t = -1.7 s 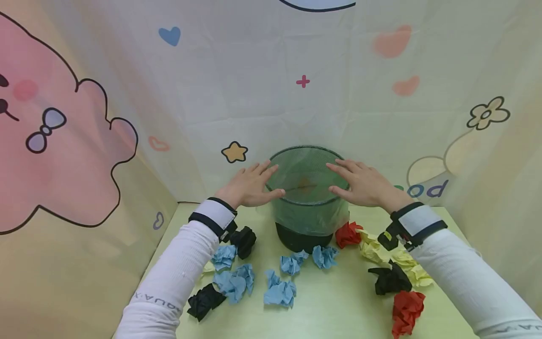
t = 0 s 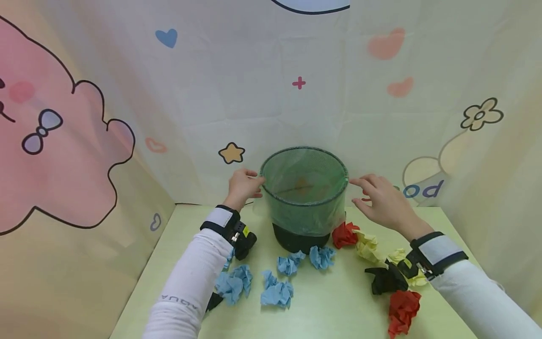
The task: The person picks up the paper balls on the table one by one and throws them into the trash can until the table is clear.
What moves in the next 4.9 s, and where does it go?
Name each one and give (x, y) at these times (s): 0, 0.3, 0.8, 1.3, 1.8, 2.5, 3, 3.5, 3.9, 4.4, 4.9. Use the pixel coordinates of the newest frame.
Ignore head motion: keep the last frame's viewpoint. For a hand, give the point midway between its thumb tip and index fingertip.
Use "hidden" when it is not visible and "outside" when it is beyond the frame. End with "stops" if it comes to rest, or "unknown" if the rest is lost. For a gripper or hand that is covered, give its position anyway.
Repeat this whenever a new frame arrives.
red crumpled paper ball: (403, 312) (403, 312) (403, 312) (403, 312) (403, 312) (403, 312) (403, 312) (390, 313) (389, 316) (389, 314) (389, 306)
right hand: (350, 191) (352, 200) (356, 214) (359, 228) (370, 257) (375, 287) (372, 305) (374, 312) (378, 310) (381, 308) (379, 297)

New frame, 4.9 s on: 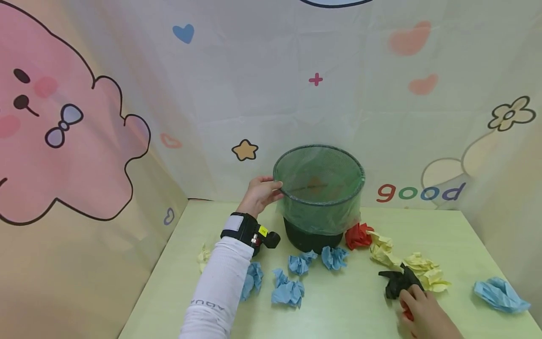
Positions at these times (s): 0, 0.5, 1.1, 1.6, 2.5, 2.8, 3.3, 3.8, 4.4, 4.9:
red crumpled paper ball: (408, 314) (400, 284) (391, 252) (388, 238) (382, 206) (381, 194) (379, 180) (364, 172) (340, 168) (330, 165)
right hand: (394, 302) (389, 275) (382, 245) (380, 233) (375, 202) (375, 191) (371, 178) (358, 170) (336, 168) (325, 166)

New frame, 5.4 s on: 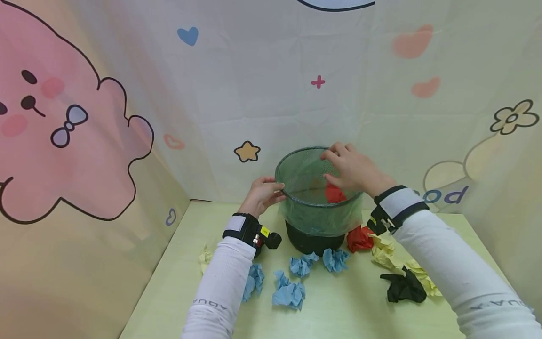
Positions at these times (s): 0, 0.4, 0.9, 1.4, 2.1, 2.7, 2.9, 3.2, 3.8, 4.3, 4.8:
black crumpled paper ball: (405, 287) (405, 287) (405, 287) (405, 287) (405, 287) (405, 287) (405, 287) (405, 287) (405, 287) (405, 287) (395, 297)
right hand: (324, 169) (325, 169) (333, 172) (351, 178) (368, 199) (368, 227) (371, 236) (373, 249) (379, 269) (376, 281) (378, 284)

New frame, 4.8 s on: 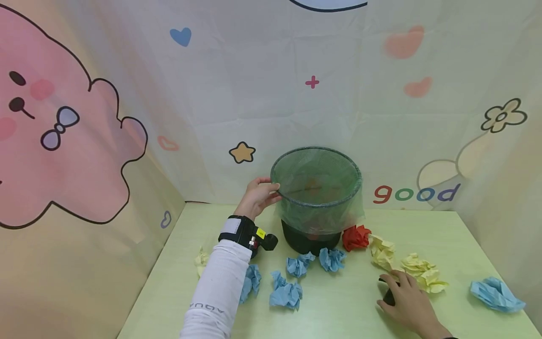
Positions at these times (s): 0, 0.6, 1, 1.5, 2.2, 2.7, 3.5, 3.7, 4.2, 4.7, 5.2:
black crumpled paper ball: (390, 295) (392, 299) (392, 296) (393, 285) (387, 262) (383, 239) (381, 206) (379, 199) (375, 185) (365, 172) (351, 165)
right hand: (374, 282) (382, 287) (385, 287) (386, 276) (382, 254) (380, 232) (377, 202) (376, 196) (371, 183) (363, 172) (349, 165)

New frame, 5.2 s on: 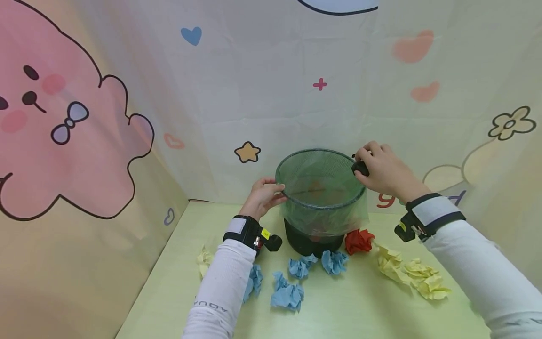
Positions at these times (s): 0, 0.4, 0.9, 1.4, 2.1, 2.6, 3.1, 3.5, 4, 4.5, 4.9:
black crumpled paper ball: (360, 168) (349, 165) (337, 167) (336, 168) (334, 170) hidden hidden hidden hidden hidden hidden
right hand: (355, 168) (345, 165) (334, 165) (330, 166) (326, 167) (326, 169) (336, 177) (351, 181) (366, 206) (380, 234) (393, 246)

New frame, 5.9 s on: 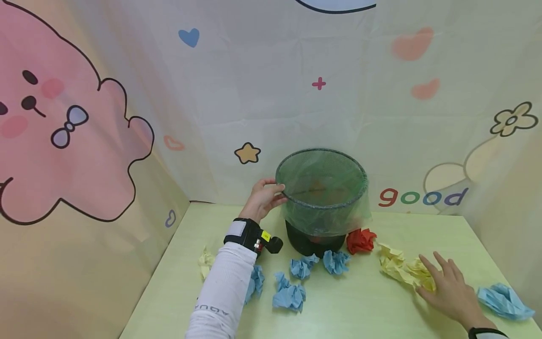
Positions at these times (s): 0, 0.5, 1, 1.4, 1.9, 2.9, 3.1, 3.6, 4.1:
yellow crumpled paper ball: (422, 275) (422, 275) (421, 276) (424, 282) (426, 283) (425, 260) (423, 253) (419, 230) (415, 213)
right hand: (411, 265) (410, 267) (410, 270) (413, 274) (414, 277) (417, 254) (416, 249) (411, 228) (406, 212)

